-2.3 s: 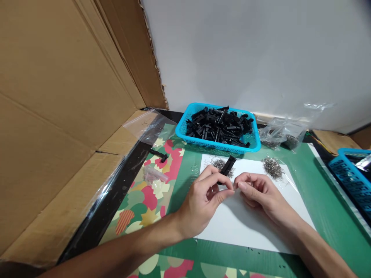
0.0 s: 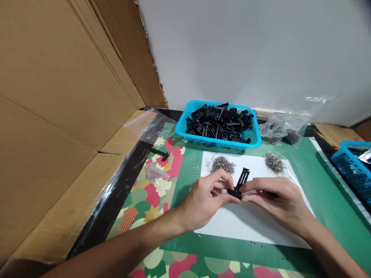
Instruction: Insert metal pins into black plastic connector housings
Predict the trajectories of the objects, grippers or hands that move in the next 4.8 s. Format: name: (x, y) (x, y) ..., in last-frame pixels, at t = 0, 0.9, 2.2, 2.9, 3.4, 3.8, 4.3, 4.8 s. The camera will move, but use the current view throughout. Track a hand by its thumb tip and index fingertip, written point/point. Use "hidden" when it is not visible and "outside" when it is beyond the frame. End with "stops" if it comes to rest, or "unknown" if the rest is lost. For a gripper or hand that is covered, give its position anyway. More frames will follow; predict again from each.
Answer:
black plastic connector housing: (241, 183) (243, 191) (240, 196) (241, 190) (241, 179) hidden hidden hidden
thin metal rod tool: hidden hidden (256, 175) (266, 168) hidden hidden hidden hidden
left hand: (242, 198)/(232, 191) (234, 195)/(237, 188) (238, 198)/(238, 197) (235, 192)/(237, 191) (227, 183)/(233, 177) (224, 174)/(223, 153) (219, 179)/(230, 178) (214, 186)/(228, 191)
right hand: (243, 196)/(241, 198) (245, 192)/(244, 194) (247, 175)/(248, 199) (257, 167)/(250, 188) (247, 166)/(238, 180) (339, 142)/(332, 146) outside (248, 122)/(244, 125)

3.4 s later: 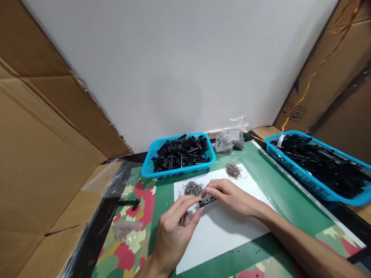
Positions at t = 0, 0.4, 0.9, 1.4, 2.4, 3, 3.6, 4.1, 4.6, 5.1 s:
black plastic connector housing: hidden hidden hidden hidden (200, 198) (195, 198) (193, 197) (201, 198) (206, 201) (206, 205)
left hand: (198, 209)/(201, 201) (193, 203)/(186, 184) (190, 209)/(199, 204) (189, 218)/(200, 217) (198, 205)/(200, 196) (192, 205)/(196, 200) (190, 205)/(195, 200) (199, 209)/(205, 202) (207, 214)/(212, 208) (207, 215)/(211, 217)
right hand: (205, 188)/(206, 203) (254, 148)/(255, 151) (288, 128)/(295, 128) (206, 149)/(205, 151) (225, 169)/(223, 175) (241, 181)/(244, 183) (240, 180)/(243, 183) (240, 181)/(245, 186) (212, 214)/(216, 215) (209, 218)/(214, 221)

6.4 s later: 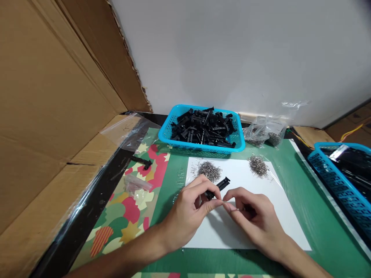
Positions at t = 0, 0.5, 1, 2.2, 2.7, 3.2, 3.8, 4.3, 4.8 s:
black plastic connector housing: (219, 188) (220, 186) (231, 201) (232, 205) (233, 204) (231, 203) (230, 196) (233, 198) (233, 199)
left hand: (223, 198)/(221, 202) (223, 201)/(230, 196) (226, 213)/(236, 212) (218, 214)/(237, 218) (219, 215)/(238, 218) (218, 214)/(237, 216) (219, 205)/(233, 205) (222, 207)/(234, 205) (218, 206)/(236, 207)
right hand: (226, 205)/(224, 207) (235, 193)/(232, 200) (239, 189)/(240, 199) (245, 199)/(241, 204) (247, 202)/(244, 207) (241, 197)/(239, 203) (259, 169)/(242, 180) (247, 166)/(245, 187) (238, 176)/(245, 192)

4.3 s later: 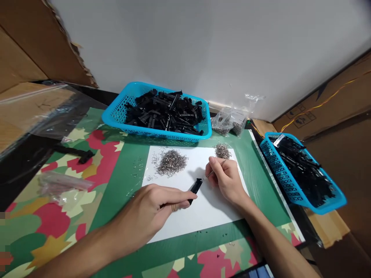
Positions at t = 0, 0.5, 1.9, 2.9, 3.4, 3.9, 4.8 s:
black plastic connector housing: (195, 190) (194, 191) (195, 193) (164, 160) (166, 161) (168, 160) (173, 168)
left hand: (182, 202)/(195, 197) (179, 201)/(197, 198) (174, 205)/(199, 203) (164, 177)/(165, 170) (169, 175)/(169, 175) (168, 177)/(168, 175) (167, 173)/(168, 185)
right hand: (209, 157)/(207, 178) (201, 168)/(206, 182) (202, 169)/(208, 188) (191, 152)/(194, 163) (186, 161)/(186, 165) (183, 164)/(185, 169) (171, 183)/(165, 183)

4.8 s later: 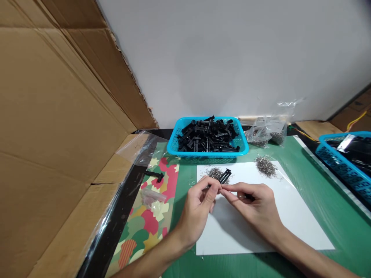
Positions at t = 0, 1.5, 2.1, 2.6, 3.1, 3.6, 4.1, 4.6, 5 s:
black plastic connector housing: (223, 178) (221, 180) (224, 178) (227, 180) (227, 182) (229, 187) (232, 191) (239, 204) (236, 205)
thin metal rod tool: hidden hidden hidden (245, 214) (241, 209) (245, 198) (249, 187) (253, 177) (246, 180)
left hand: (219, 183)/(221, 194) (221, 186)/(222, 194) (218, 188)/(216, 177) (221, 193)/(223, 177) (218, 188)/(220, 179) (221, 190)/(222, 186) (225, 196)/(225, 190) (233, 208)/(235, 203) (234, 208)/(237, 204)
right hand: (224, 192)/(219, 192) (226, 189)/(223, 192) (235, 192)/(232, 194) (236, 198)/(227, 196) (233, 196)/(225, 194) (237, 189)/(231, 193) (240, 183)/(234, 183) (240, 177)/(240, 197) (236, 182)/(244, 206)

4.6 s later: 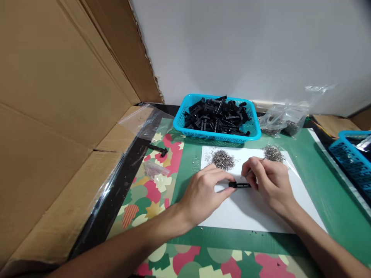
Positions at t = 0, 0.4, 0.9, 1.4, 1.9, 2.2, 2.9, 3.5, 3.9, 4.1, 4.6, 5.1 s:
black plastic connector housing: (239, 185) (237, 186) (236, 187) (238, 184) (241, 170) (233, 167) hidden hidden hidden hidden hidden hidden
black plastic connector housing: hidden hidden hidden hidden hidden hidden hidden hidden (230, 145) (225, 160) (222, 149) (225, 159)
thin metal rod tool: (261, 161) (254, 163) (253, 166) (261, 162) hidden hidden hidden hidden hidden hidden hidden hidden
left hand: (233, 189)/(236, 184) (234, 188)/(238, 185) (233, 187)/(237, 189) (233, 185)/(237, 183) (226, 170)/(227, 165) (222, 167)/(221, 160) (222, 162)/(218, 163) (225, 179)/(223, 178) (226, 167)/(216, 148) (231, 169)/(221, 154) (218, 153)/(211, 155) (226, 157)/(212, 161)
right hand: (248, 159)/(243, 179) (243, 163)/(246, 187) (242, 166)/(247, 190) (251, 160)/(247, 186) (266, 141)/(249, 149) (242, 173)/(240, 170) outside (225, 119)/(220, 117) (228, 131)/(237, 138) (224, 151)/(233, 157) (240, 160)/(238, 163) (240, 161)/(239, 164)

